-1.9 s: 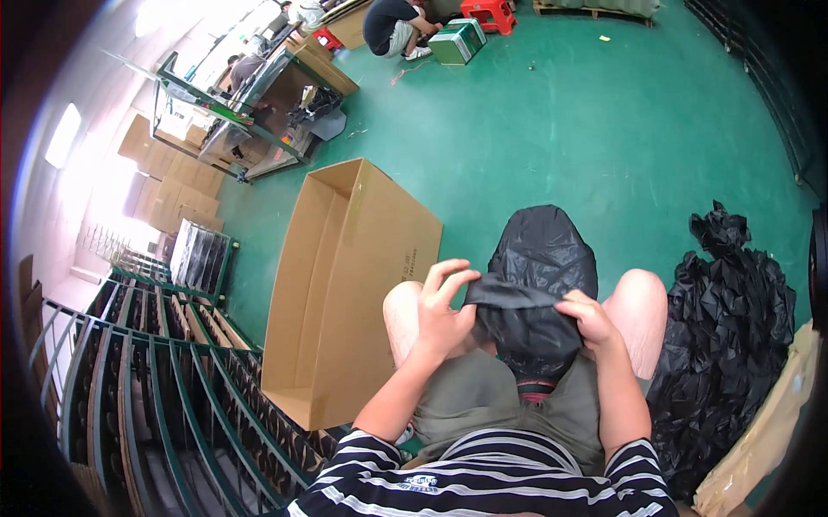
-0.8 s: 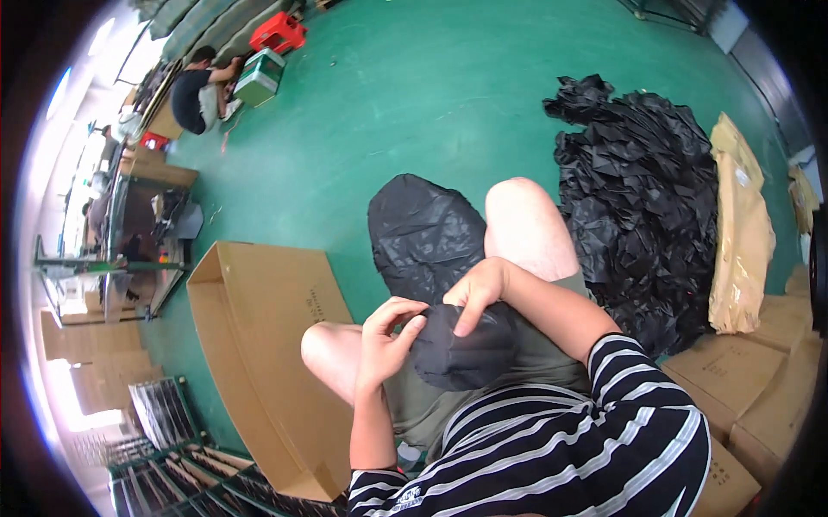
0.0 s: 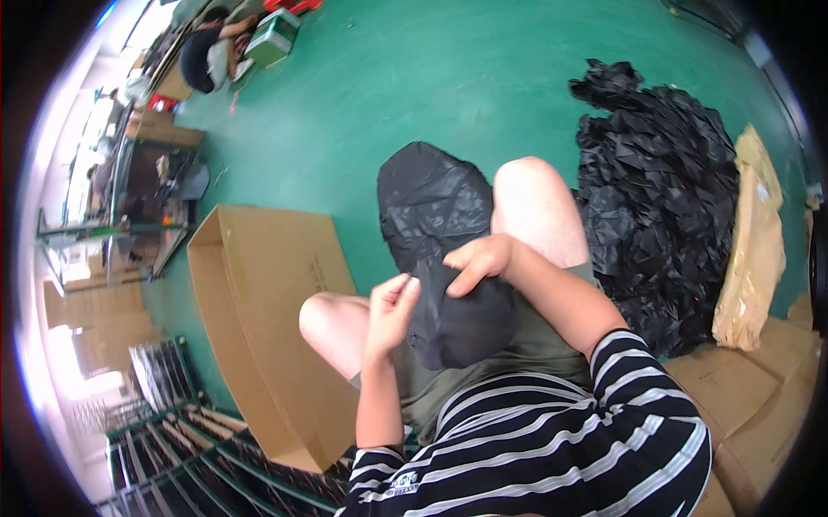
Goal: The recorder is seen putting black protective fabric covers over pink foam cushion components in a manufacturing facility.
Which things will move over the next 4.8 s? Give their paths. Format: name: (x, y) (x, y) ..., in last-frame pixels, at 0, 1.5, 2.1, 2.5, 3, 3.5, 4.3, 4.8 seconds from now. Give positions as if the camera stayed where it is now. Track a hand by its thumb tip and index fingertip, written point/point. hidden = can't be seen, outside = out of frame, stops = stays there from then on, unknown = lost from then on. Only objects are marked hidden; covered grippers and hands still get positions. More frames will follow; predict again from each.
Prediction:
black fabric cover: (461, 317) (433, 339) (433, 334) (438, 339) (451, 355) (469, 356) (506, 410) (450, 398)
left hand: (410, 283)/(419, 288) (313, 346)/(378, 306) (316, 357)/(373, 300) (320, 364)/(391, 305) (339, 379)/(380, 304) (372, 377)/(442, 354) (420, 410)/(506, 412) (403, 439)/(448, 450)
right hand: (450, 293)/(447, 305) (427, 247)/(446, 254) (428, 239)/(444, 249) (442, 244)/(448, 252) (462, 271)/(441, 286) (481, 260)/(458, 286) (558, 343)/(540, 352) (523, 336)/(543, 297)

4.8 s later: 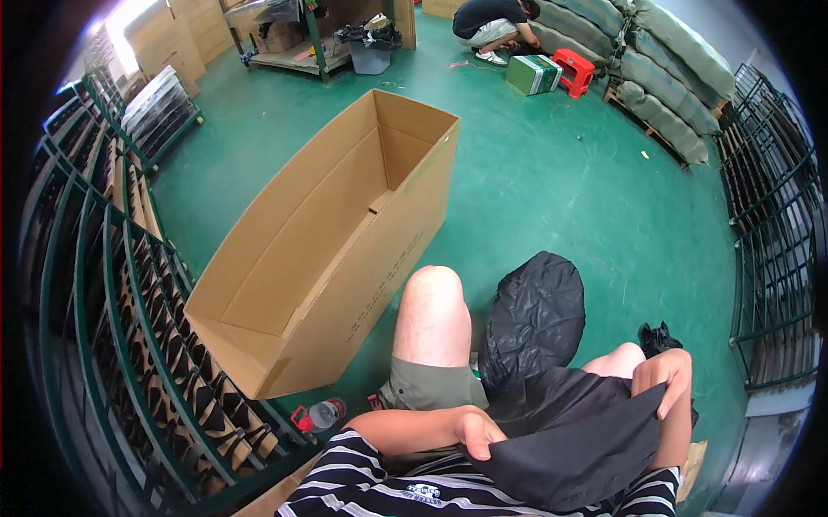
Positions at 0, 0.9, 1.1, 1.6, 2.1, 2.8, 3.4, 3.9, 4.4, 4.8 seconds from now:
black fabric cover: (572, 439) (571, 448) (574, 434) (536, 447) (513, 426) (513, 444) (528, 442) (518, 447) (526, 424) (529, 367)
left hand: (465, 454)/(510, 484) (480, 425)/(514, 453) (489, 428)/(509, 441) (502, 405)/(497, 421) (475, 384)/(485, 397) (495, 392)/(480, 404) (487, 416)/(494, 426) (484, 425)/(476, 432) (488, 391)/(475, 403) (496, 328)/(501, 338)
right hand: (661, 418)/(665, 408) (648, 435)/(656, 424) (647, 437)/(651, 431) (596, 449)/(600, 454) (570, 416)/(562, 425) (566, 461)/(557, 463) (571, 458)/(567, 463) (554, 477)/(540, 478) (584, 437)/(566, 437) (578, 361)/(577, 365)

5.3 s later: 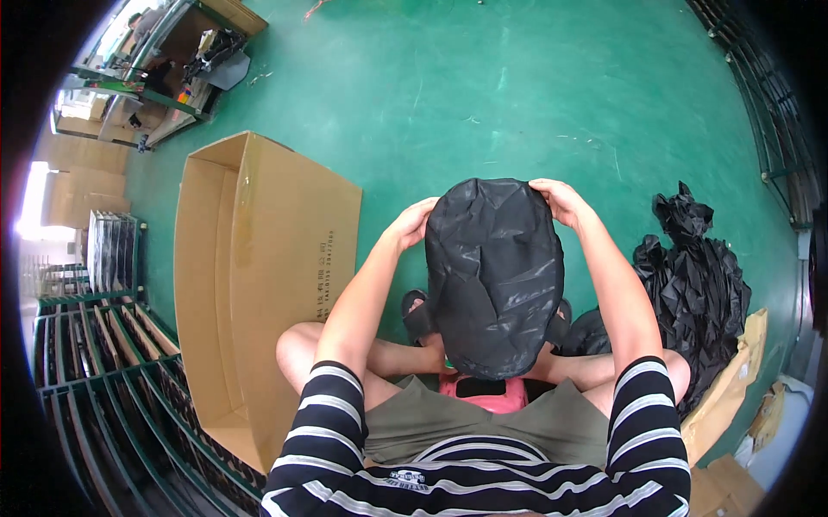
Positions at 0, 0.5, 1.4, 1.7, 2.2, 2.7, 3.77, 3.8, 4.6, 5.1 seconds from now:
left hand: (439, 202)/(452, 202) (449, 202)/(458, 209) (437, 256)/(439, 266) (439, 286)/(439, 294) (441, 293)/(440, 301) (443, 294)/(442, 299) (443, 294)/(442, 302) (443, 294)/(442, 302) (443, 297)/(442, 305) (453, 312)/(471, 295)
right hand: (531, 184)/(523, 188) (538, 189)/(537, 197) (550, 256)/(550, 268) (546, 286)/(547, 294) (549, 294)/(550, 301) stops

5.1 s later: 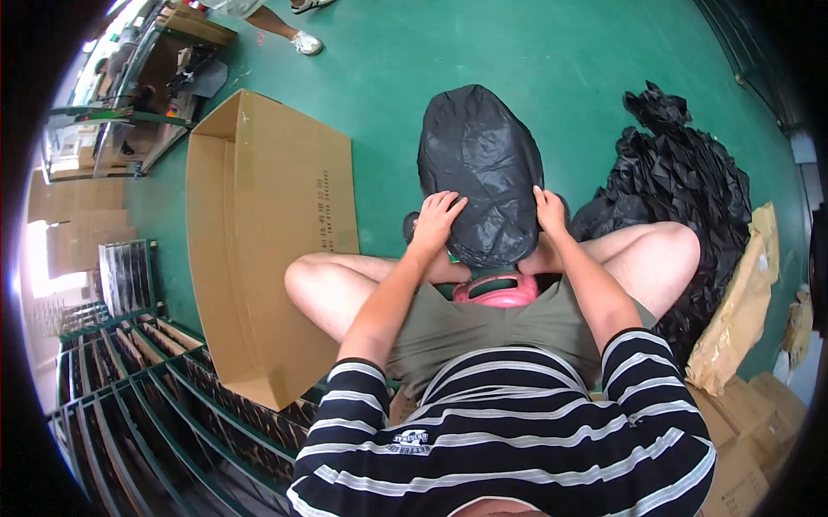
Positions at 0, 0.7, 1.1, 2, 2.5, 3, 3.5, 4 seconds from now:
left hand: (452, 218)/(464, 198) (469, 274)/(491, 250) (496, 199)/(496, 167) (507, 246)/(500, 210) (486, 176)/(459, 150) (466, 189)/(425, 176) (465, 218)/(437, 218) (522, 222)/(506, 181)
right hand: (537, 189)/(542, 205) (489, 204)/(490, 177) (486, 236)/(496, 198) (478, 155)/(493, 116) (495, 195)/(512, 161) (500, 199)/(519, 168) (517, 223)/(537, 193) (525, 232)/(548, 200)

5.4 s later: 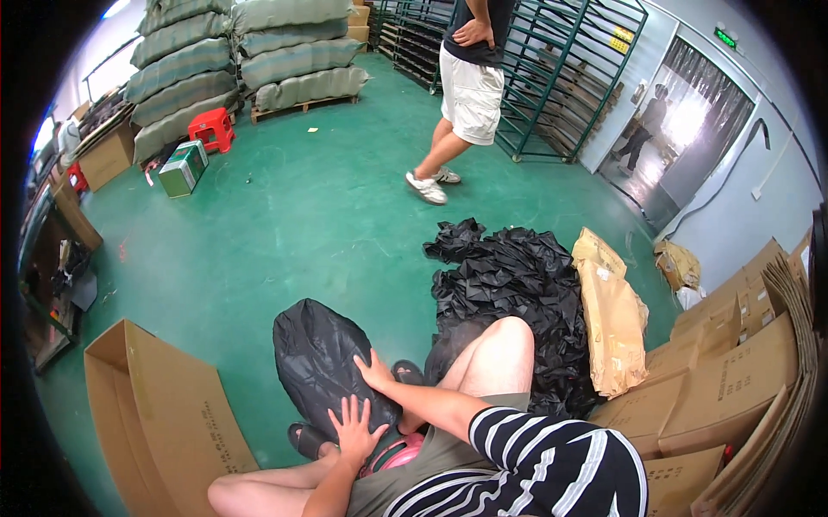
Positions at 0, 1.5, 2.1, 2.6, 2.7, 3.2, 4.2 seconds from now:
left hand: (386, 429)/(364, 404) (347, 402)/(350, 398) (338, 401)/(343, 399) (336, 427)/(327, 414) (327, 427)/(328, 416) (332, 421)/(328, 418) (365, 444)/(353, 420)
right hand: (352, 360)/(373, 346) (374, 363)/(391, 342) (357, 403)/(352, 384) (356, 402)/(349, 384) (356, 401)/(350, 384) (356, 400)/(353, 386) (399, 413)/(379, 400)

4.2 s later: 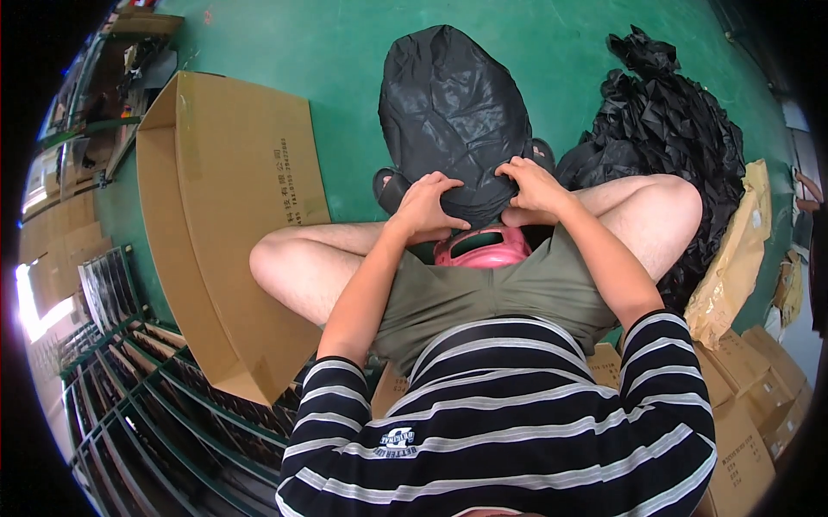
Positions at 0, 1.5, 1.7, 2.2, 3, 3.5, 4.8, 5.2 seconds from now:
black fabric cover: (454, 123) (449, 106) (451, 106) (452, 106) (461, 102) (448, 111) stops
stack of flattened black covers: (457, 140) (453, 124) (454, 124) (454, 124) (462, 118) (448, 126) stops
left hand: (460, 221)/(459, 186) (455, 183)/(446, 172) (456, 184)/(448, 173) (453, 186)/(448, 173) (459, 183)/(454, 171) (436, 186)/(432, 174) (451, 184)/(447, 171) (451, 186)/(448, 172)
right hand: (515, 200)/(499, 175) (494, 160)/(492, 158) (489, 171)/(491, 163) (487, 185)/(482, 165) (490, 182)/(490, 178) (469, 189)/(470, 185) (487, 181)/(487, 167) (487, 183)/(489, 173)

